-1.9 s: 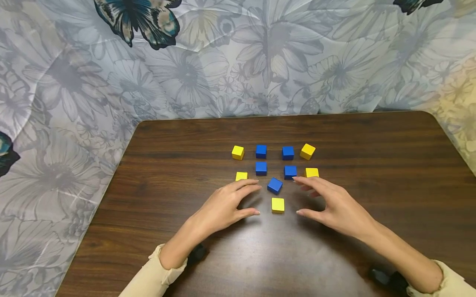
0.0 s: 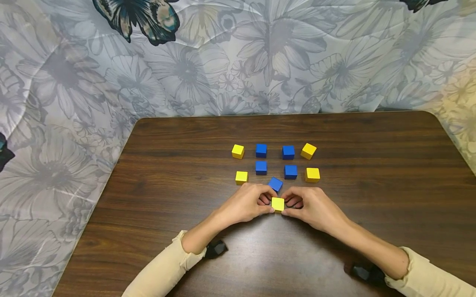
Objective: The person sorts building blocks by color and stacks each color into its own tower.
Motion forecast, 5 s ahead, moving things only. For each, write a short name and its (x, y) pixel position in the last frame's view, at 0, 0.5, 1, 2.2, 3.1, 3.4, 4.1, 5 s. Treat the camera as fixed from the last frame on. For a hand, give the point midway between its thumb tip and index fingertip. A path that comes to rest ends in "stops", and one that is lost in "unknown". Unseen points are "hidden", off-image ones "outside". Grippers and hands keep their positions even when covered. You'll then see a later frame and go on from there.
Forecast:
yellow block: (277, 205) (276, 203) (272, 198) (243, 189) (224, 184) (219, 183) (212, 186) (213, 192)
left hand: (282, 206) (281, 204) (276, 198) (246, 189) (226, 183) (221, 182) (215, 186) (216, 193)
right hand: (289, 209) (288, 206) (283, 202) (253, 192) (234, 186) (229, 185) (221, 188) (222, 196)

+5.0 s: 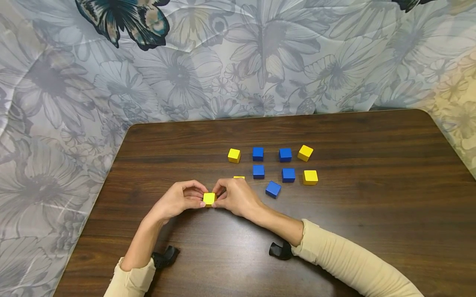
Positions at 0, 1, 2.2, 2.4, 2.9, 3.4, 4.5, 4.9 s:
yellow block: (239, 177) (239, 177) (239, 177) (239, 177) (238, 183) (238, 183) (231, 189) (227, 193)
right hand: (219, 202) (220, 198) (244, 181) (246, 181) (248, 182) (247, 184) (238, 189) (234, 194)

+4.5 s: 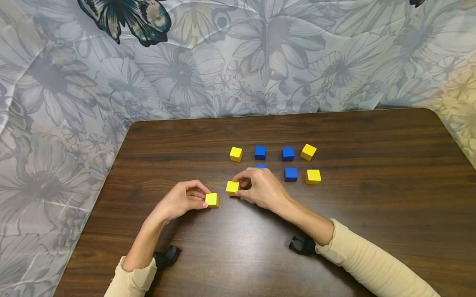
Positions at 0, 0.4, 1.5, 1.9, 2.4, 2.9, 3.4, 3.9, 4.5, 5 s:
yellow block: (233, 188) (229, 192) (224, 199) stops
right hand: (240, 188) (236, 193) (231, 201) (230, 201) (230, 200) (230, 196) (240, 187) (252, 180) (269, 170) (288, 162)

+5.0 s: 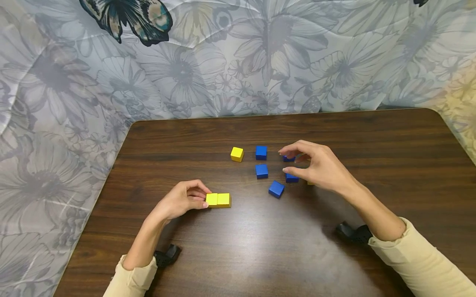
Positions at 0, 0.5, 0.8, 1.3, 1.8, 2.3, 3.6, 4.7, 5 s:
yellow block: (311, 183) (311, 183) (311, 183) (311, 183) (311, 183) (313, 177) (305, 170) (269, 170) (260, 171)
right hand: (289, 163) (306, 160) (314, 159) (321, 166) (322, 174) (322, 178) (314, 169) (279, 171) (269, 173)

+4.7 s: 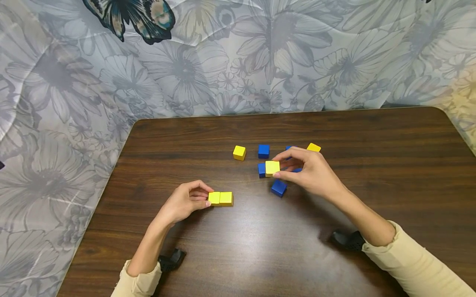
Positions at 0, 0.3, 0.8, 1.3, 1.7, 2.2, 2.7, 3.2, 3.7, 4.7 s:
yellow block: (272, 169) (263, 171) (248, 177) (237, 182) (227, 184) (220, 186) (215, 190) (214, 192) stops
right hand: (282, 170) (271, 172) (257, 178) (245, 184) (235, 187) (229, 189) (222, 192) (221, 194) (220, 196) (226, 186)

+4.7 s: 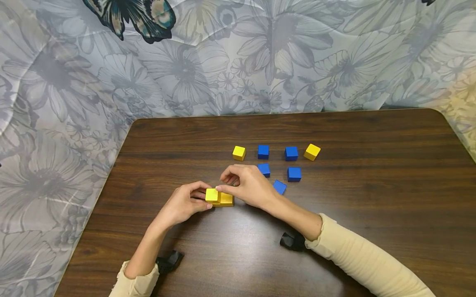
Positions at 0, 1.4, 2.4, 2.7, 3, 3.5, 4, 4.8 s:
right hand: (225, 186) (266, 156) (301, 144) (309, 140) (314, 139) (320, 141) (319, 149) (319, 148)

